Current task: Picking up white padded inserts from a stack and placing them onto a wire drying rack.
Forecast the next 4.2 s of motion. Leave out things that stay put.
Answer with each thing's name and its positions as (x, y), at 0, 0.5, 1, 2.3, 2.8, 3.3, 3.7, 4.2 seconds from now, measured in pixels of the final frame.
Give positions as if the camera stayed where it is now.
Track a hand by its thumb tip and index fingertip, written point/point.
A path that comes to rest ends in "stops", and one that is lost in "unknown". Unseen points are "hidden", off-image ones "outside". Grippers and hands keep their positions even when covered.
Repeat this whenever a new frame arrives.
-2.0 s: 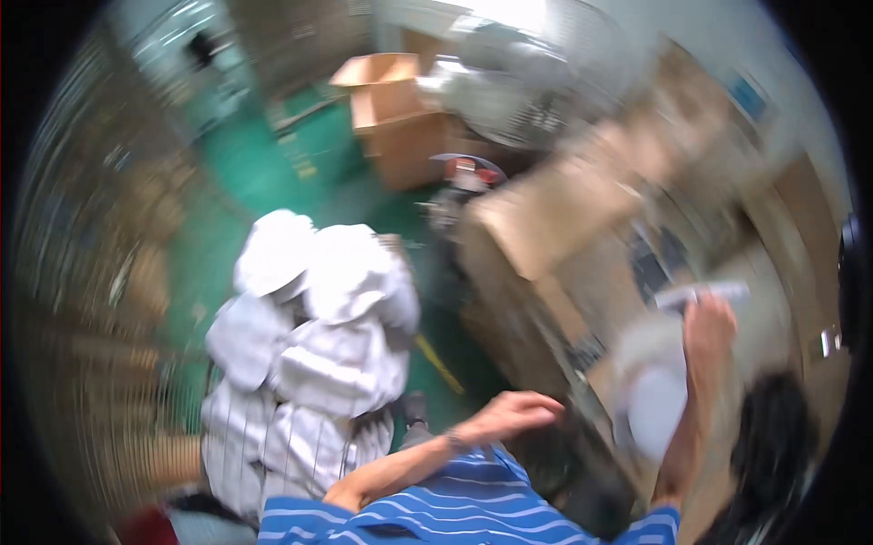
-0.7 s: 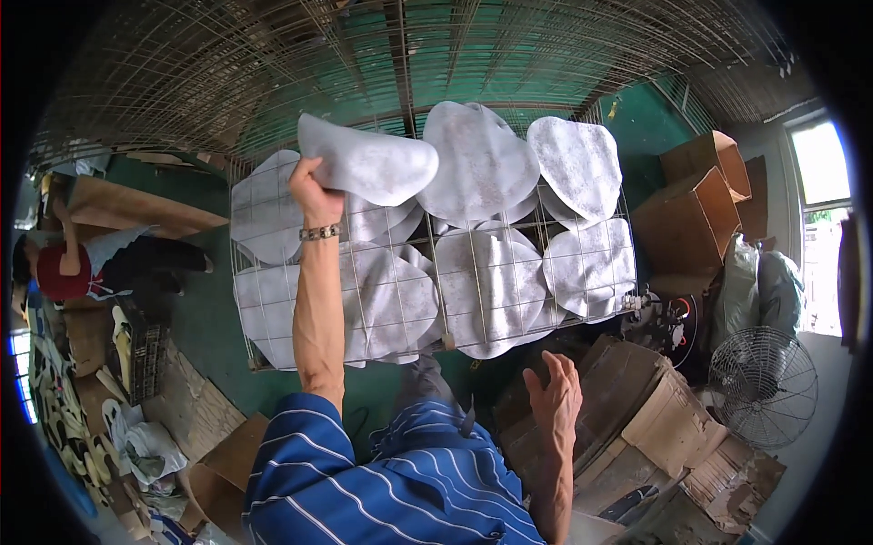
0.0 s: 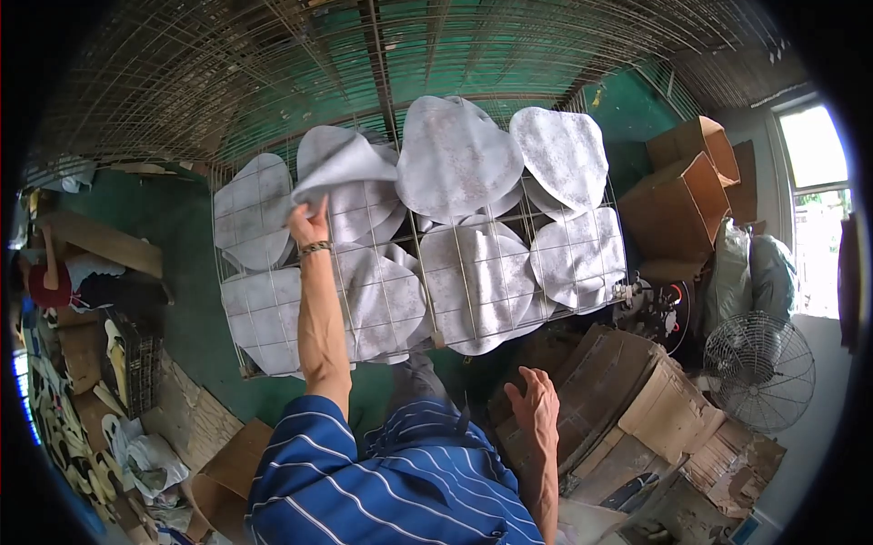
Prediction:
white padded insert: (348, 166) (331, 190) (334, 197) stops
white padded insert: hidden hidden outside outside (644, 538) (454, 451) (238, 461) (173, 226)
left hand: (300, 205)/(297, 197) (316, 238)/(314, 233) (375, 223)/(378, 223) (528, 452)/(530, 439) (551, 470)/(555, 462) (482, 450)/(501, 415) (349, 354)/(353, 311) (161, 235)/(147, 213)
right hand: (510, 387)/(523, 369) (500, 401)/(513, 383) (511, 416)/(522, 412) outside outside (521, 435)/(527, 425) (391, 388)/(400, 373) (413, 347)/(425, 322)

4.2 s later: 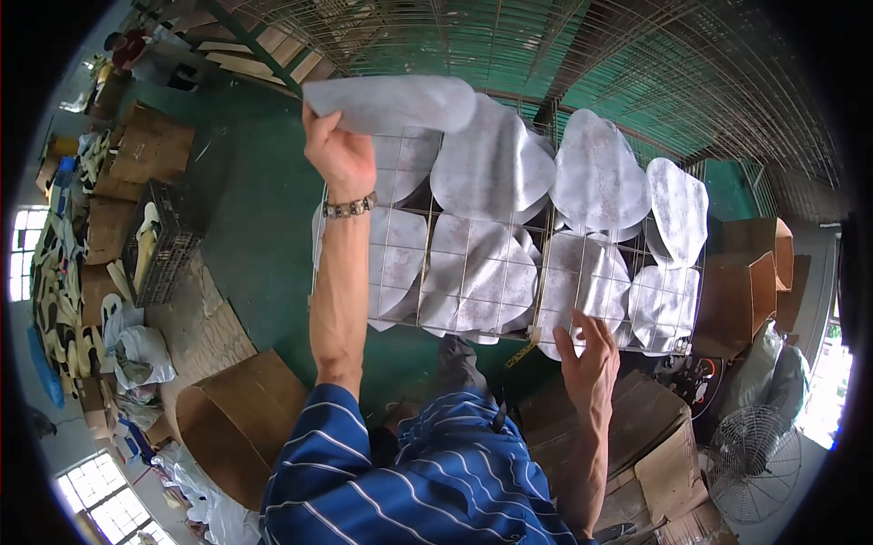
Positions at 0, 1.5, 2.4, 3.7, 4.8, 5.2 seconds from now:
white padded insert: (390, 104) (369, 155) (383, 142) stops
white padded insert: outside outside outside outside (366, 223) (360, 260)
left hand: (332, 112)/(319, 82) (399, 197)/(388, 185) (575, 377)/(581, 371) (573, 536)/(573, 533) (338, 281)/(336, 255) (349, 308)/(345, 301)
right hand: (561, 332)/(577, 313) (554, 395)/(567, 380) (550, 449)/(557, 449) outside (463, 320)/(480, 284) (498, 350)/(506, 325)

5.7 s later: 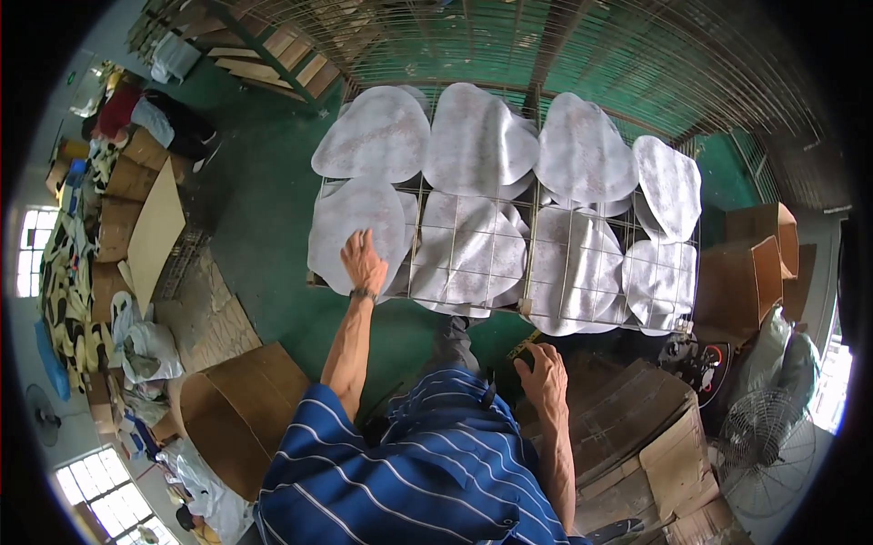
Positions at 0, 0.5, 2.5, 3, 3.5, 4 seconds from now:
white padded insert: hidden hidden outside outside (579, 315) (471, 237)
left hand: (377, 257)/(371, 231) (402, 240)/(398, 212) (568, 408)/(575, 421) (572, 492)/(575, 489) (586, 357)/(592, 332) (440, 282)/(438, 261)
right hand: (519, 363)/(531, 345) (539, 387)/(552, 375) outside outside (598, 376)/(607, 372) (461, 304)/(477, 280)

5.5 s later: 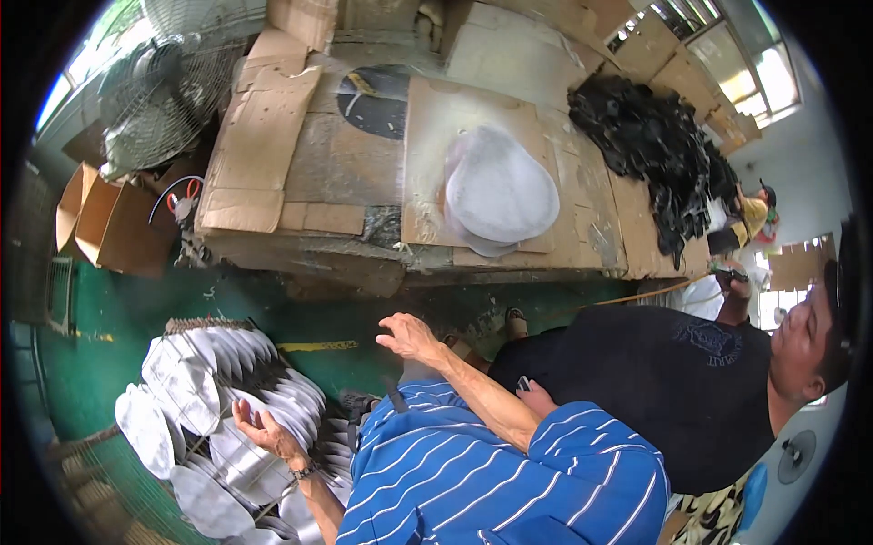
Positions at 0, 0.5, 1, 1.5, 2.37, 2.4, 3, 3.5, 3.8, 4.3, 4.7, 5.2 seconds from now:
white padded insert: (502, 187) (502, 187) (497, 194) (525, 132) (217, 437) (212, 449) (250, 446) stops
left hand: (260, 413)/(235, 402) (296, 393)/(279, 376) (311, 374)/(302, 360) (327, 361)/(323, 349) (210, 474)/(201, 454) (206, 489)/(196, 468) (294, 444)/(295, 452) (298, 463)/(282, 463) (294, 439)/(286, 432) (289, 372)/(275, 361) (312, 376)/(309, 368) (345, 389)/(383, 387)
right hand: (381, 340)/(383, 324) (435, 268)/(442, 266) (481, 224)/(490, 219) (498, 105)/(502, 107) (199, 434)/(191, 427) (194, 447)/(186, 439) (273, 426)/(264, 427) (299, 335)/(291, 326) (380, 323)/(378, 314) (404, 312)/(403, 306) (412, 314)/(411, 309) (431, 315)/(430, 310)

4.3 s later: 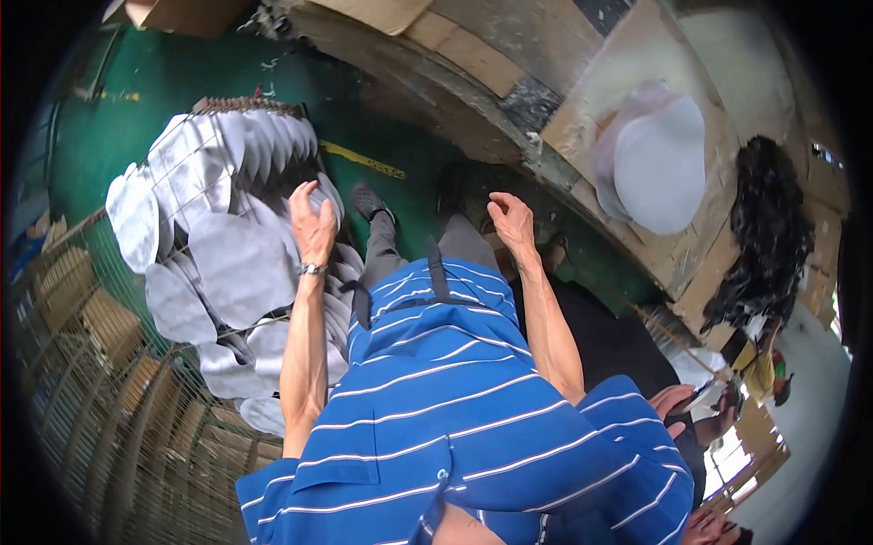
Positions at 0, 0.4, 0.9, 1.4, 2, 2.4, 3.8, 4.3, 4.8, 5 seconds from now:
small dark spacer block: hidden hidden hidden hidden hidden hidden hidden (208, 295) (178, 232) (209, 191)
left hand: (326, 203)/(314, 184) (354, 225)/(352, 212) (409, 312)/(444, 309) (366, 260)/(361, 248) (347, 258)/(344, 249) (352, 254)/(348, 243) (225, 279)/(211, 282) (215, 295)/(203, 296) (188, 248)/(171, 234) (218, 209)/(208, 183)
right hand: (492, 204)/(493, 194) (497, 208)/(497, 199) (514, 221)/(514, 213) (502, 222)/(502, 215) (510, 210)/(508, 204) (484, 216)/(485, 207) (473, 220)/(476, 210) (459, 231)/(463, 222) (487, 244)/(491, 238) (482, 255)/(486, 250)

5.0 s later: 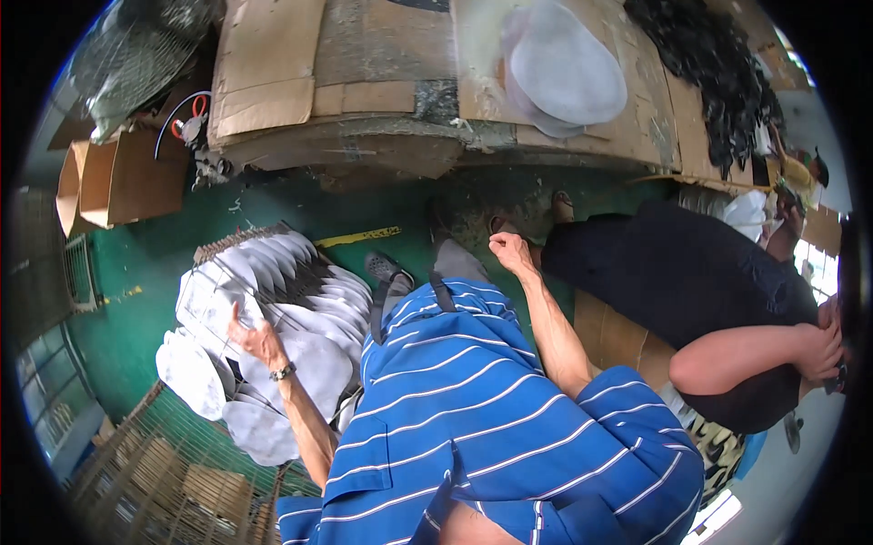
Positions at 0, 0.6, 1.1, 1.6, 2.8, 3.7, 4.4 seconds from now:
white padded insert: (567, 65) (567, 65) (567, 65) (571, 59) (256, 243) (216, 300) (212, 310)
left hand: (255, 322)/(236, 305) (339, 273)/(342, 259) (360, 270)/(368, 249) (370, 273)/(374, 251) (236, 236)/(228, 227) (235, 347)/(229, 356) (230, 355)/(223, 361)
right hand: (491, 243)/(493, 238) (477, 234)/(476, 230) (526, 134)/(532, 132) (567, 98)/(571, 98) (248, 215)/(257, 193) (300, 251)/(291, 229) (321, 256)/(314, 236)

